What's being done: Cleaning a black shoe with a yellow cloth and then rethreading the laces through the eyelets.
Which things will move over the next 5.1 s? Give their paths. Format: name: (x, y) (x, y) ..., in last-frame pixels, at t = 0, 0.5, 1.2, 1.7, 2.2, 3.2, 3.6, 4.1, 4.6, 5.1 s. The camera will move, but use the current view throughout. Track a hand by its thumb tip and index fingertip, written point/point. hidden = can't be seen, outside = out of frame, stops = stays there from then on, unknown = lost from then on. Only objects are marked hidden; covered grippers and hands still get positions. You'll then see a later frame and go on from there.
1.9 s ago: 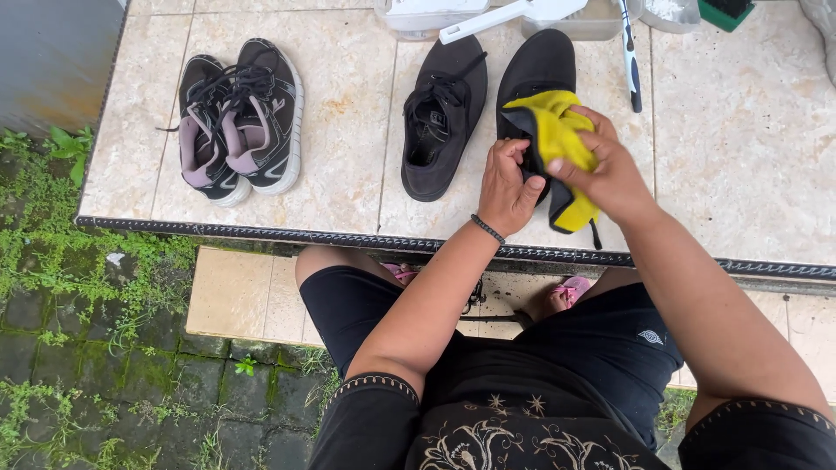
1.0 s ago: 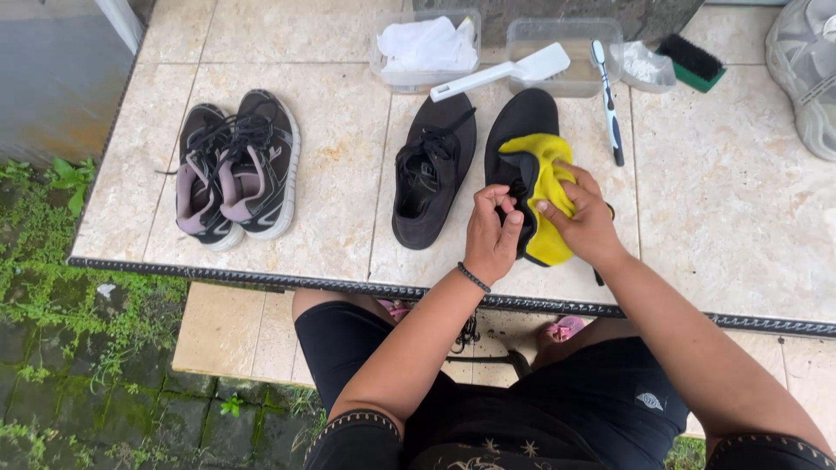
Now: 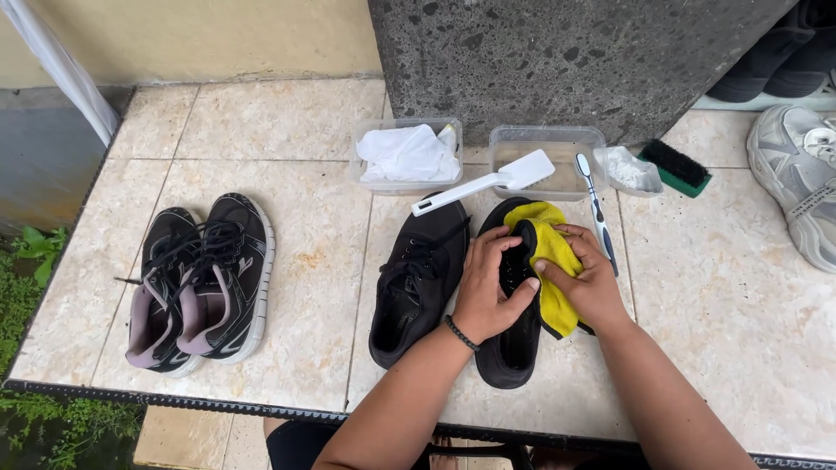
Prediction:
left hand: (535, 280)/(521, 241) (529, 287)/(530, 242) (526, 270)/(514, 237) (524, 269)/(512, 237) (524, 270)/(510, 238) (517, 273)/(508, 247) (516, 271)/(522, 267) stops
right hand: (537, 264)/(547, 252) (533, 275)/(548, 255) (549, 261)/(559, 256) (555, 266)/(556, 258) (549, 273)/(550, 264) (539, 277)/(540, 272) (535, 283)/(535, 275) stops

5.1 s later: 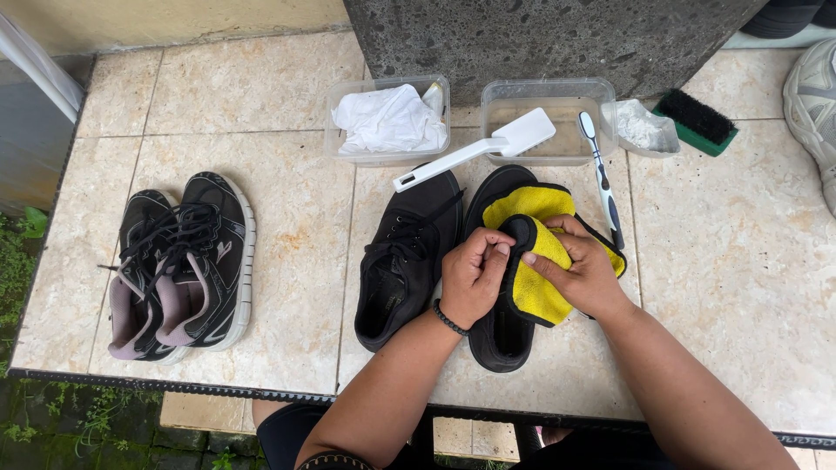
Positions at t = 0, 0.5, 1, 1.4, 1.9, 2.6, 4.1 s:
yellow cloth with dark trim: (541, 243) (542, 243) (546, 245) (545, 243) (545, 245) (541, 245) (515, 281)
black canvas shoe: (504, 268) (496, 268) (499, 273) (498, 274) (499, 274) (493, 270) (509, 248)
left hand: (503, 246)/(514, 245) (499, 242)/(511, 243) (505, 246)/(511, 241) (508, 246)/(512, 230) (518, 252)/(518, 235) (510, 251)/(504, 214) (357, 325)/(309, 282)
right hand: (528, 260)/(527, 251) (523, 257)/(532, 254) (520, 267)/(533, 257) (517, 270)/(532, 258) (517, 268)/(531, 258) (498, 280)/(512, 260) (327, 287)/(322, 288)

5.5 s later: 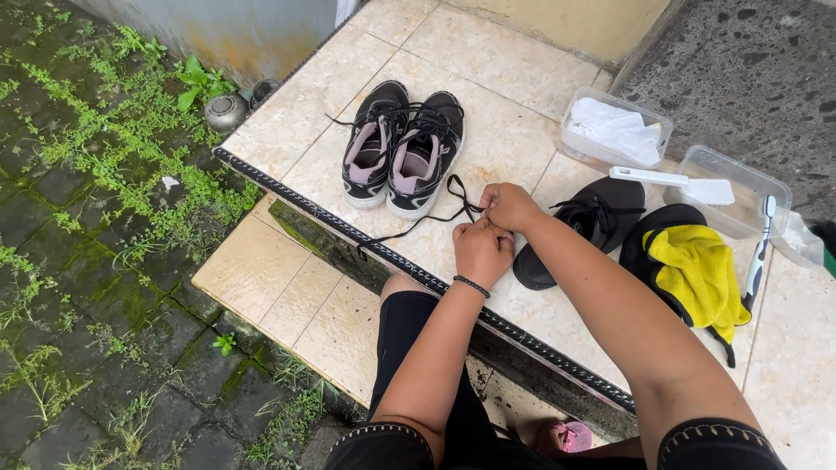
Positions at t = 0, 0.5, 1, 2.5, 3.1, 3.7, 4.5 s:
yellow cloth with dark trim: (699, 277) (699, 277) (699, 277) (737, 372) (780, 376) stops
black shoelace: (460, 209) (601, 172) (740, 279) (667, 316) (690, 313) (719, 301) (699, 305)
left hand: (505, 237)/(507, 241) (559, 242)/(571, 223) (653, 307)/(666, 275) (638, 298)/(630, 292) (635, 300)/(636, 291) (693, 300)/(695, 299) (680, 325)/(692, 312)
right hand: (488, 215)/(484, 210) (657, 155)/(666, 147) outside (747, 378)/(757, 365) (766, 324)/(786, 292) (790, 296)/(770, 300) (698, 316)/(694, 322)

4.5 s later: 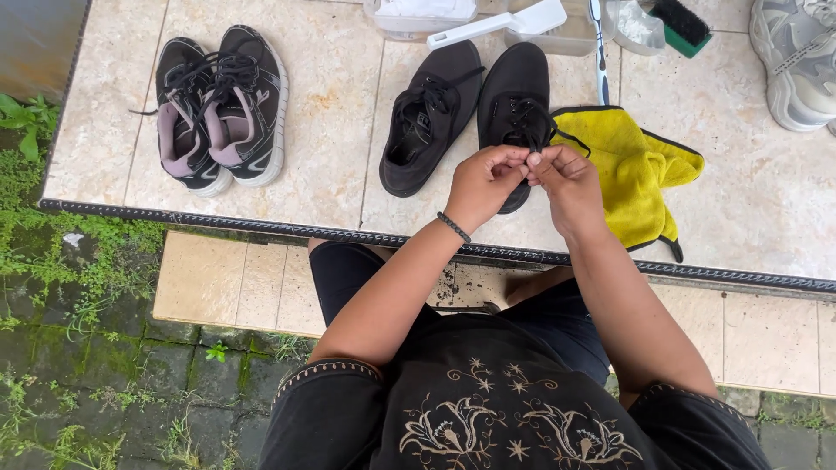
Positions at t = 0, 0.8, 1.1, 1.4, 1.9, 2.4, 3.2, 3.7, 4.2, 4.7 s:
black shoelace: (542, 141) (549, 154) (558, 143) (567, 113) (544, 127) (539, 125) (538, 126) (536, 127) stops
left hand: (524, 172)/(528, 155) (534, 111)/(527, 62) (510, 106)/(508, 69) (507, 149)/(501, 109) (497, 143)/(493, 109) (494, 136)/(496, 104) (499, 134)/(505, 127) (495, 137)/(511, 110) (510, 124)/(512, 117) (509, 122)/(506, 105)
right hand: (534, 156)/(536, 162) (524, 205)/(529, 207) (585, 134)/(593, 138) (652, 45)/(662, 52) (546, 65)/(552, 70) (525, 85)/(530, 85) (533, 90)/(536, 95) (531, 93)/(537, 96) (530, 92)/(533, 97) (519, 94)/(524, 98)

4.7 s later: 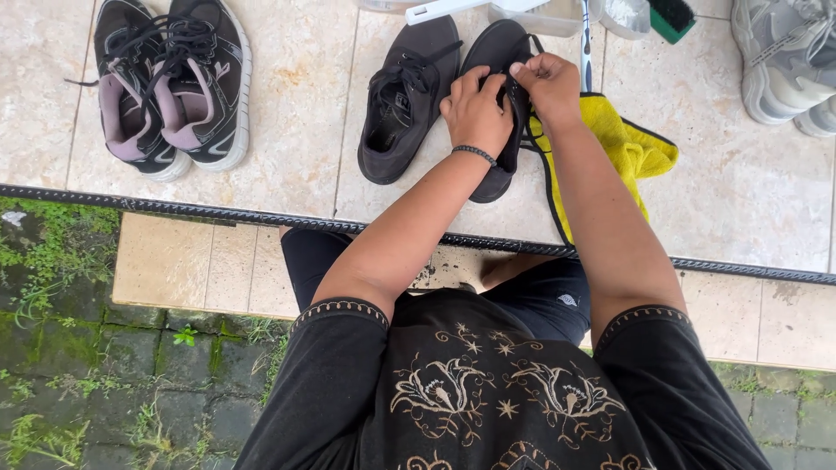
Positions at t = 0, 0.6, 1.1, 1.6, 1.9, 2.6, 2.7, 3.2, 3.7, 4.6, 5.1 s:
black shoelace: (533, 115) (533, 113) (540, 76) (540, 74) (545, 72) (534, 116) (534, 116) (542, 115) (544, 113) (543, 118) (519, 93)
left hand: (504, 101)/(502, 80) (503, 104)/(501, 89) (501, 105)/(502, 96) (499, 102)/(498, 101) (502, 108)/(496, 108) (486, 122)/(490, 103) (486, 121)/(487, 100) (479, 120)/(484, 91) (481, 120)/(487, 97) (482, 118)/(485, 95) (482, 117)/(480, 71)
right hand: (517, 69)/(522, 74) (523, 76)/(522, 78) (526, 102)/(516, 92) (532, 105)/(523, 105) (533, 105)/(526, 97) (513, 74)/(513, 72) (514, 75)/(508, 67) (512, 59)/(505, 54) (512, 60)/(509, 67) (505, 70)/(496, 74) (512, 106)/(504, 98)

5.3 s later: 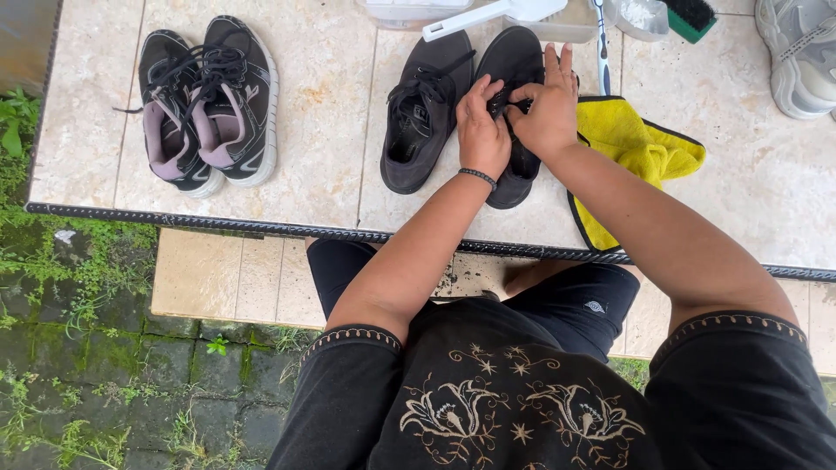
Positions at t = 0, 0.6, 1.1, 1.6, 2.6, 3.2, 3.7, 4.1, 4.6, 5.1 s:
black shoelace: (525, 99) (529, 106) (536, 91) (530, 95) (556, 75) (541, 90) (538, 102) (540, 123) (536, 127) (516, 158)
left hand: (497, 120)/(489, 79) (493, 125)/(498, 80) (493, 124)/(498, 81) (494, 126)/(493, 82) (489, 122)/(492, 82) (494, 125)/(504, 92) (517, 131)/(510, 90) (520, 120)/(508, 92) (531, 121)/(526, 96) (523, 113)/(524, 96)
right hand: (514, 111)/(515, 103) (515, 117)/(518, 113) (550, 113)/(530, 113) (531, 112)/(521, 111) (517, 119)/(513, 117) (512, 138)/(516, 136) (535, 136)/(536, 132) (508, 187)/(507, 188) (524, 193)/(523, 188) (519, 238)/(516, 240)

